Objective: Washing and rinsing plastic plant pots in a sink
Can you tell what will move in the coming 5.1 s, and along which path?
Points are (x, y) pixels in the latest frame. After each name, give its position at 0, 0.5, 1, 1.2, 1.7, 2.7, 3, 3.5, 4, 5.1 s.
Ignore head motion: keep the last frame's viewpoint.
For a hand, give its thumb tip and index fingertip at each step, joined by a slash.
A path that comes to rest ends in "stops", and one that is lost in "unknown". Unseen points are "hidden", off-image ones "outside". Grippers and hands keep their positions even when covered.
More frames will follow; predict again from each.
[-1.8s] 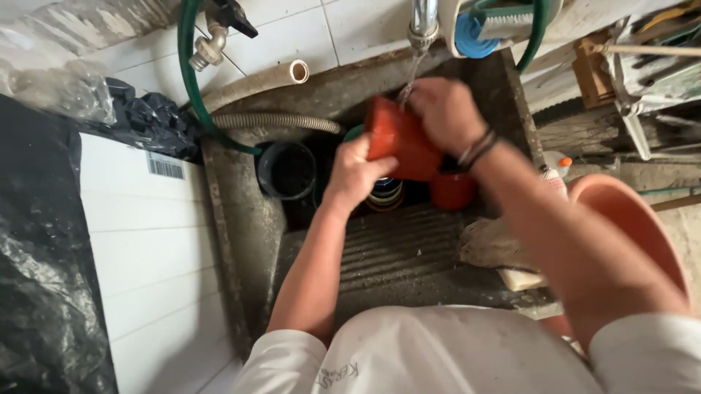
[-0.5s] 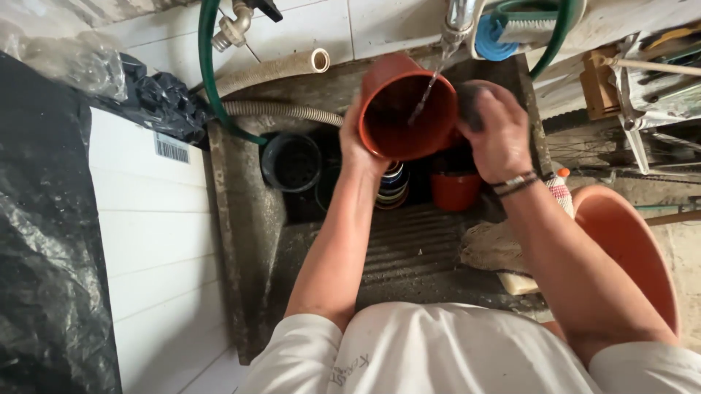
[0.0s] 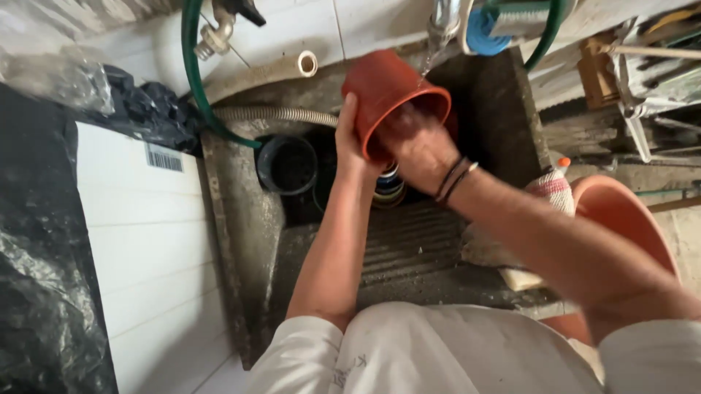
red plastic plant pot: (394, 104) (392, 97) (403, 104) (389, 107) (389, 105) (385, 107) (383, 108) (402, 116) (399, 91) (389, 109)
left hand: (350, 90)/(378, 89) (355, 76)/(381, 80) (354, 93)/(382, 93) (349, 82)/(376, 88) (334, 90)/(370, 87) (335, 84)/(367, 80) (328, 84)/(368, 82) (350, 95)/(382, 91) (333, 99)/(359, 104) (330, 93)/(364, 85)
right hand: (393, 128)/(378, 126) (395, 130)/(383, 130) (377, 132)/(371, 129) (386, 137)/(379, 138) (363, 134)/(357, 127) (386, 135)/(373, 138) (387, 158)/(373, 148) (393, 146)/(382, 142) (385, 107)/(377, 109) (366, 152)/(356, 142)

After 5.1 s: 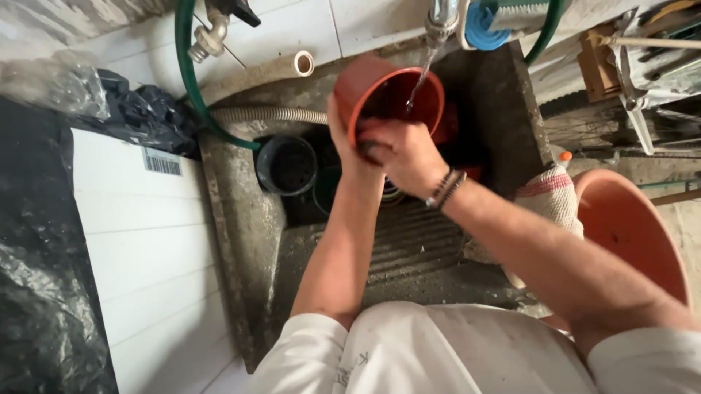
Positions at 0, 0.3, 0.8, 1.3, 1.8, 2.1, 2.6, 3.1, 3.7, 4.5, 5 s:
red plastic plant pot: (389, 104) (391, 119) (411, 115) (412, 110) (411, 113) (415, 100) (409, 111) (417, 110) (404, 103) (406, 102) (410, 101)
left hand: (329, 89)/(363, 80) (332, 97)/(368, 89) (359, 82)/(377, 86) (375, 64)/(375, 86) (369, 59)/(382, 76) (347, 85)/(383, 104) (375, 69)/(382, 75) (380, 67)/(393, 67) (366, 67)/(372, 63) (353, 78)/(386, 75) (358, 95)/(383, 83)
right hand: (366, 148)/(356, 138) (384, 129)/(378, 131) (391, 107)/(392, 104) (402, 99)/(401, 94) (390, 118)/(388, 109) (408, 108)/(404, 98) (395, 121)/(389, 109) (389, 136)/(381, 120) (388, 134)/(392, 123) (393, 129)/(398, 117) (387, 133)/(392, 120)

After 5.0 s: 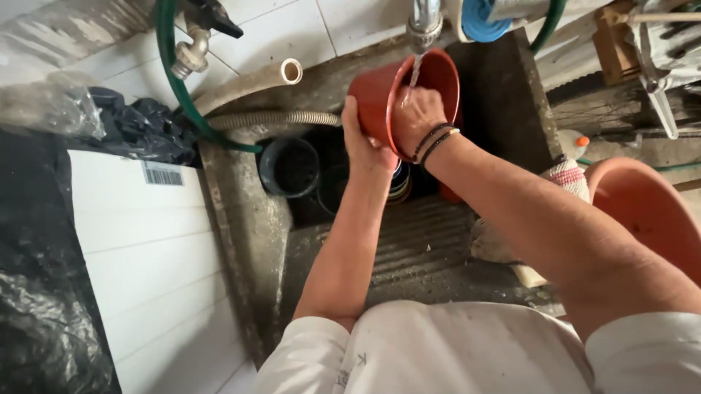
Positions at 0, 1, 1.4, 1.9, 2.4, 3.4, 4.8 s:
red plastic plant pot: (405, 102) (404, 104) (400, 95) (403, 92) (389, 97) (393, 125) (395, 88)
left hand: (350, 99)/(377, 83) (343, 78)/(380, 78) (339, 74)/(371, 67) (342, 93)/(373, 93) (346, 70)/(361, 79) (340, 85)/(365, 81) (328, 88)/(365, 79)
right hand: (385, 134)/(390, 121) (375, 134)/(380, 120) (383, 122)/(382, 108) (375, 113)/(373, 100) (382, 98)/(389, 99) (353, 141)/(365, 139) (377, 123)/(370, 120)

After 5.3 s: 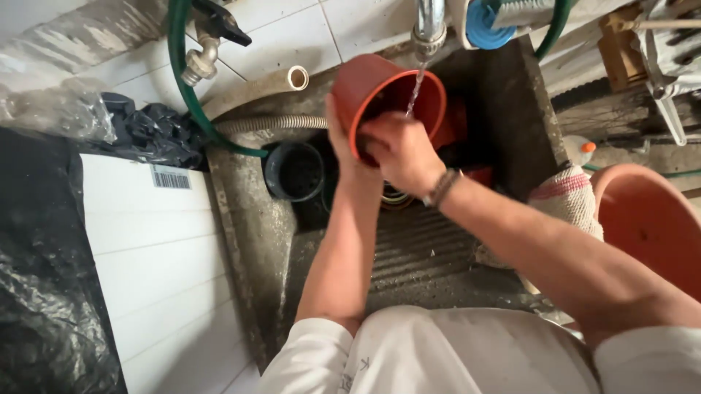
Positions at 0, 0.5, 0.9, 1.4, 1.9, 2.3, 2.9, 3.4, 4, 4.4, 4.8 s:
red plastic plant pot: (388, 105) (387, 108) (381, 106) (393, 112) (400, 116) (392, 105) (373, 113) (392, 127) (384, 115) (386, 92) (382, 101)
steel wool scourer: (369, 147) hidden hidden hidden hidden hidden (460, 168) (408, 128) (388, 138) (379, 144) (370, 148)
left hand: (334, 85)/(365, 79) (334, 78)/(365, 82) (321, 90)/(362, 85) (336, 92)/(373, 87) (335, 95)/(377, 87) (370, 73)/(346, 89) (313, 106)/(341, 97) (338, 114)/(368, 105) (328, 90)/(359, 88) (337, 104)/(366, 81) (326, 88)/(361, 81)
right hand: (368, 145)/(359, 131) (394, 140)/(396, 139) (372, 127)/(372, 121) (384, 134)/(384, 130) (362, 115)/(358, 99) (370, 143)/(370, 131) (464, 173)/(466, 157) (415, 146)/(412, 128) (356, 142)/(355, 134) (360, 110)/(348, 93) (375, 149)/(356, 141)

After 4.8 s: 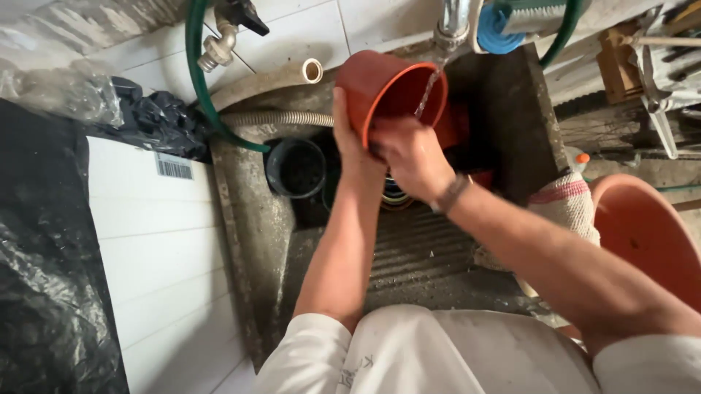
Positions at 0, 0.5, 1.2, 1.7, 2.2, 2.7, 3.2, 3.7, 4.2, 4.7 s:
red plastic plant pot: (390, 98) (408, 111) (382, 106) (402, 114) (398, 114) (386, 113) (410, 101) (383, 107) (445, 109) (415, 101)
steel wool scourer: (377, 144) (374, 145) (369, 146) (370, 149) (371, 151) (371, 154) (415, 126) (441, 162) (459, 187) (431, 190)
left hand: (336, 82)/(370, 78) (366, 86)/(393, 88) (328, 68)/(370, 76) (350, 83)/(388, 89) (350, 80)/(380, 82) (333, 92)/(369, 88) (359, 94)/(398, 108) (384, 115)/(334, 86) (450, 130)/(471, 70) (362, 80)/(384, 89)
right hand: (382, 146)/(364, 137) (404, 143)/(390, 142) (384, 151)/(367, 148) (398, 140)/(392, 144) (378, 111)/(370, 111) (379, 164)/(366, 154) (395, 138)/(397, 116) (398, 115)/(413, 110) (443, 195)/(450, 189) (429, 206)/(424, 178)

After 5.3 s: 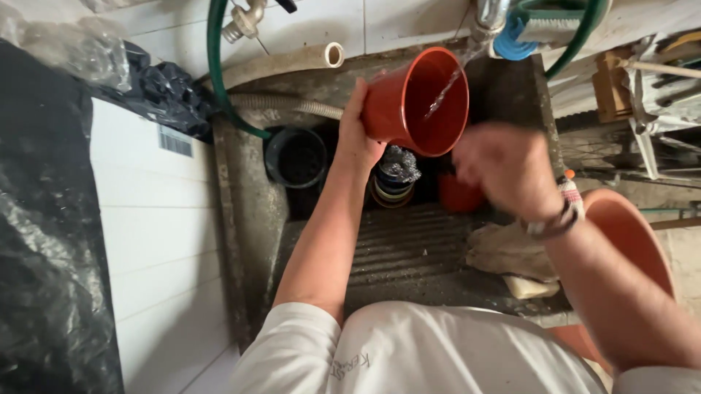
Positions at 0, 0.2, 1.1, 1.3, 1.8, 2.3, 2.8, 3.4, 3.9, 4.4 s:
red plastic plant pot: (416, 104) (405, 106) (469, 126) (458, 122) (393, 91) (413, 104) (418, 98) (402, 81) (430, 90) (416, 95)
left hand: (363, 76)/(383, 76) (359, 83)/(371, 76) (501, 90)/(472, 60) (456, 70)/(468, 85) (363, 76)/(357, 81) (369, 82)/(414, 88) (394, 95)/(429, 86) (372, 82)/(371, 60) (373, 59)/(404, 66) (369, 73)/(404, 80)
right hand: (454, 147)/(449, 159) (434, 64)/(434, 66) (506, 91)/(509, 112) (507, 69)/(513, 100) (423, 72)/(418, 56) (423, 111)/(426, 78) (451, 86)/(443, 60) (427, 72)/(446, 93) (405, 147)/(426, 143) (449, 124)/(438, 121)

